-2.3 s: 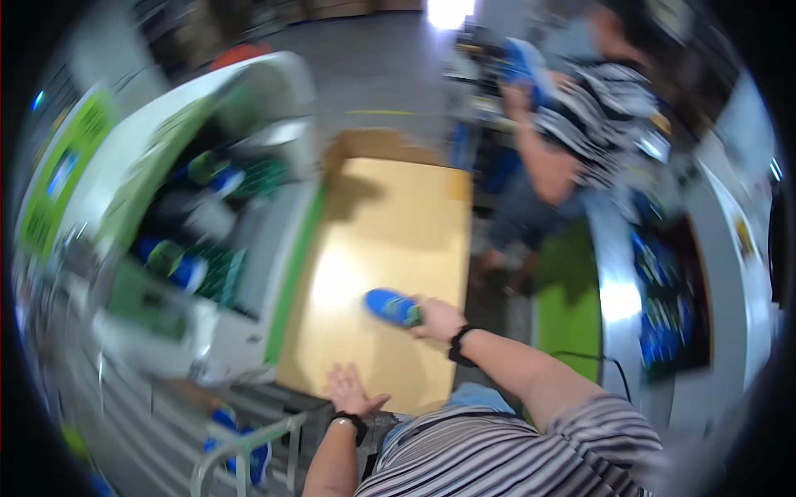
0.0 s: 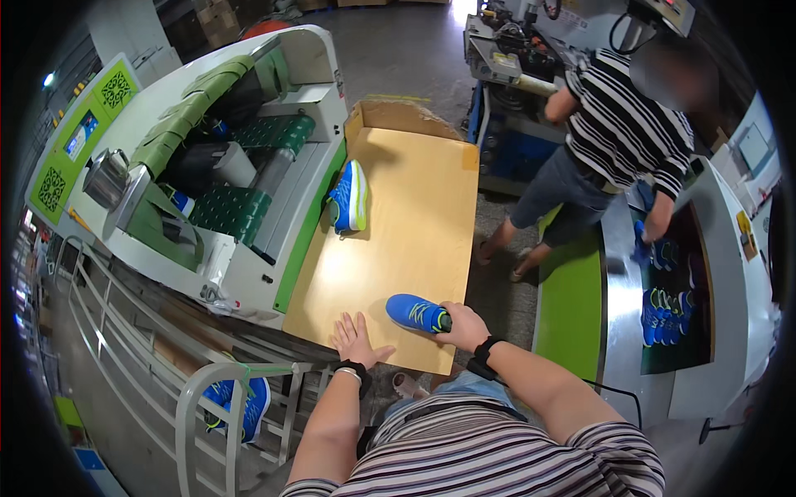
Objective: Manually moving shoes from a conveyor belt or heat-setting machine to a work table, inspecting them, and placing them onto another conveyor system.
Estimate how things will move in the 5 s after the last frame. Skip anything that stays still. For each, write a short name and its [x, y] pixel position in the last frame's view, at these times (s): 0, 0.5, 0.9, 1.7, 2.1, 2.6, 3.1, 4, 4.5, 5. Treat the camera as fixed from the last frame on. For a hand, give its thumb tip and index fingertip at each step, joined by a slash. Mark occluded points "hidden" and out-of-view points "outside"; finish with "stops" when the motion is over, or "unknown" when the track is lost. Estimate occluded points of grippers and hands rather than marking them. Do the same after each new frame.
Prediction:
blue sneaker with lime trim: [418, 314] [412, 315] [411, 317] [412, 312] [419, 309] [416, 317] [417, 318] [415, 331] stops
blue sneaker with lime trim: [348, 198] [348, 200] [338, 205] [355, 294] [343, 315] [332, 321] [335, 321] [331, 314] [328, 313] [330, 290]
blue sneaker with lime trim: hidden hidden hidden hidden hidden hidden [358, 210] [358, 210] [358, 210] [381, 213]
left hand: [392, 350]/[357, 314] [333, 236]/[306, 222] [332, 220]/[303, 206] [338, 304]/[318, 272] [340, 316]/[316, 306] [328, 314]/[304, 309] [333, 317]/[306, 308] [346, 322]/[314, 320] [367, 355]/[315, 338] [346, 320]/[312, 299]
right hand: [437, 335]/[440, 309] [428, 344]/[426, 311] [423, 346]/[423, 314] [425, 337]/[426, 304] [428, 332]/[431, 304] [425, 339]/[430, 312] [429, 340]/[434, 313] [425, 332]/[427, 311] [360, 246]/[353, 222] [349, 234]/[397, 220]

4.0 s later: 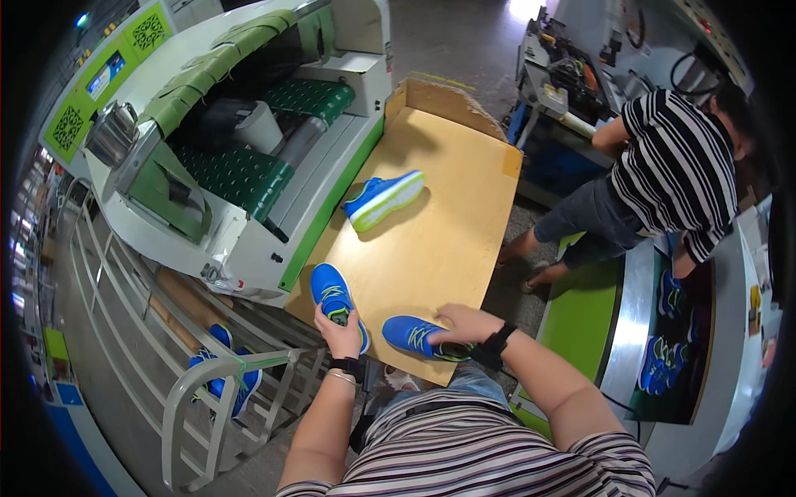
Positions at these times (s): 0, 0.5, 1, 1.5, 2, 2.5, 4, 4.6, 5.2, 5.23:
blue sneaker with lime trim: [337, 304] [335, 305] [341, 284] [256, 162] [220, 141] stops
blue sneaker with lime trim: [383, 200] [383, 200] [408, 206] [383, 131] [278, 76] stops
blue sneaker with lime trim: hidden hidden hidden hidden hidden [487, 93] [416, 136] [443, 240] [444, 267] [443, 267]
left hand: [350, 312]/[318, 304] [367, 351]/[316, 323] [352, 313]/[319, 284] [264, 171]/[223, 171] [248, 160]/[211, 166] [367, 335]/[342, 311] unknown
right hand: [431, 340]/[436, 316] [379, 235]/[376, 208] [370, 222]/[423, 215] [395, 165]/[412, 129] [318, 162]/[310, 138] [441, 358]/[430, 321] [432, 165]/[442, 154] [429, 255]/[445, 221] [449, 296]/[465, 269] [449, 296]/[464, 269]

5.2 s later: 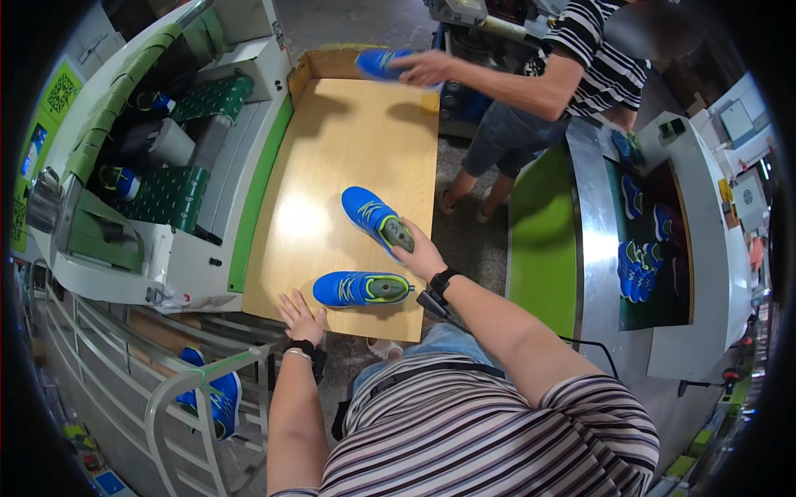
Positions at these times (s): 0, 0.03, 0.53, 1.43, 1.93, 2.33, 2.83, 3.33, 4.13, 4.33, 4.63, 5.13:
blue sneaker with lime trim: [378, 222] [378, 223] [373, 223] [389, 205] [177, 94] [165, 99] [165, 99] [165, 99] [165, 99] [165, 99] [165, 99] hidden
blue sneaker with lime trim: [392, 66] [392, 66] [392, 66] [343, 103] [129, 177] [121, 186] [121, 186] [121, 186] [121, 186] [121, 186] [121, 186] hidden
right hand: [395, 251]/[404, 220] [395, 250]/[404, 220] [393, 254]/[402, 222] [414, 229]/[414, 215] [192, 101]/[191, 81] [248, 171]/[242, 158] [384, 318]/[368, 281] [384, 308]/[382, 274] stops

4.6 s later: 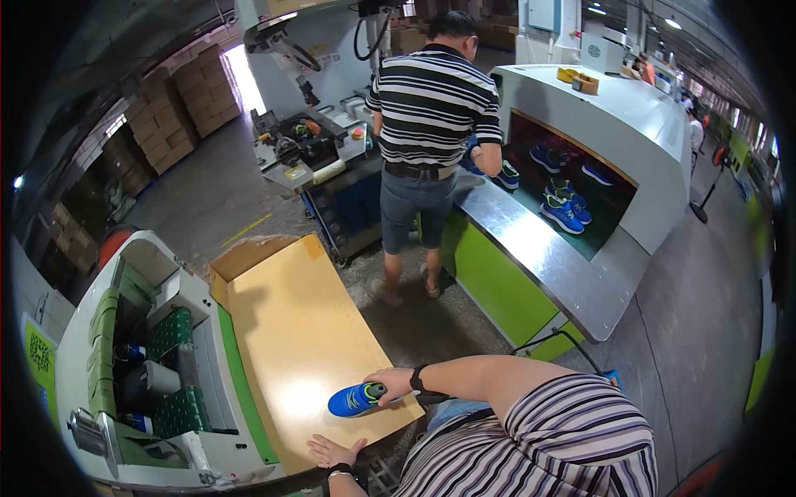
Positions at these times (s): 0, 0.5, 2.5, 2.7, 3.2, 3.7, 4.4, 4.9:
blue sneaker with lime trim: [357, 399] [357, 400] hidden hidden [369, 392] [326, 424] [334, 429] [332, 428]
blue sneaker with lime trim: hidden hidden hidden [214, 304] [214, 304] [214, 304] [223, 299] [254, 320]

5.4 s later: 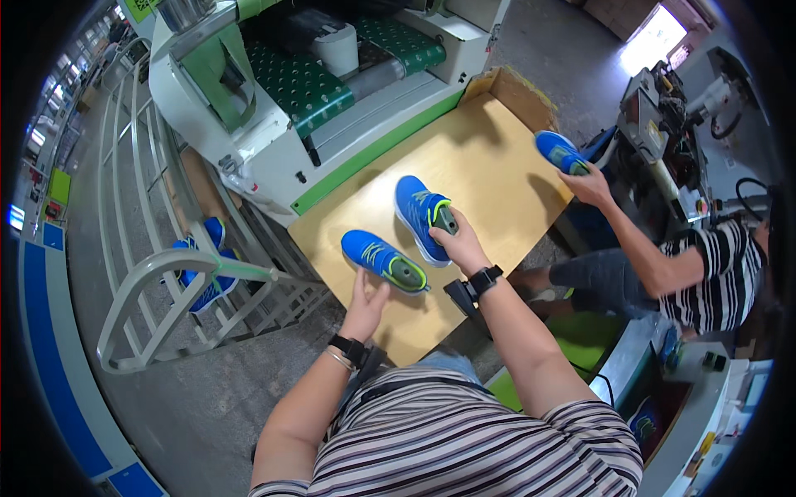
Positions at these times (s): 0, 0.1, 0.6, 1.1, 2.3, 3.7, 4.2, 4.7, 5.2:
blue sneaker with lime trim: [384, 261] [368, 261] [376, 253] [422, 30] [392, 23] hidden hidden hidden hidden
blue sneaker with lime trim: [424, 219] [389, 243] [353, 286] [325, 72] [314, 60] hidden hidden hidden hidden
blue sneaker with lime trim: [562, 154] [562, 154] [562, 154] [562, 154] [371, 255] [379, 254] stops
left hand: [388, 288]/[360, 267] [378, 284]/[337, 253] [378, 303]/[331, 283] [319, 90]/[290, 75] [309, 380]/[300, 369] [248, 409]/[249, 408] [204, 370]/[205, 368] [197, 389]/[199, 389] [192, 363]/[193, 360]
right hand: [429, 232]/[447, 206] [404, 278]/[416, 230] [389, 279]/[401, 242] [432, 48]/[447, 29] [388, 260]/[397, 222] [425, 263]/[435, 237] [326, 325]/[331, 321] [301, 355]/[308, 351] [301, 375]/[309, 373]

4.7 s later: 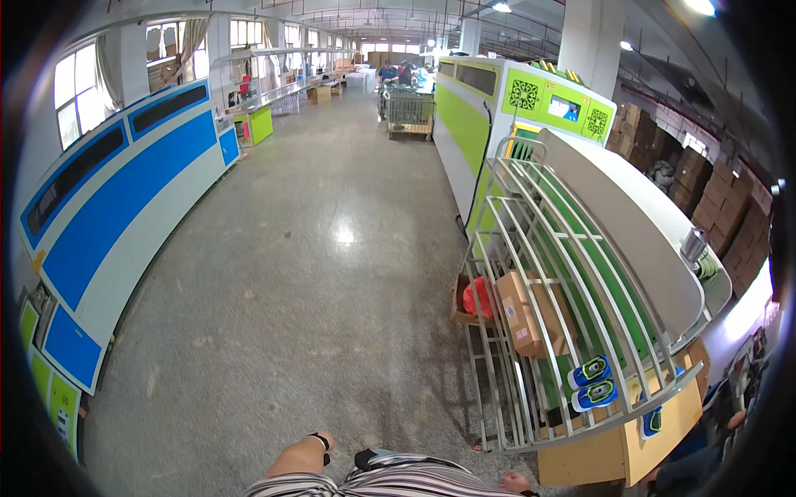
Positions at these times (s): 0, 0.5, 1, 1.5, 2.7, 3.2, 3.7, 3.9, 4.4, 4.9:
left hand: [336, 444]/[329, 443] [375, 426]/[370, 422] [335, 446]/[333, 450] [351, 442]/[347, 443] [441, 472]/[435, 467] [482, 473]/[479, 466] [599, 460]/[602, 459] [645, 446]/[649, 443] [640, 374]/[631, 380] [650, 377]/[640, 381]
right hand: [506, 477]/[505, 476] [495, 493]/[494, 494] outside [483, 496]/outside outside outside outside outside outside outside

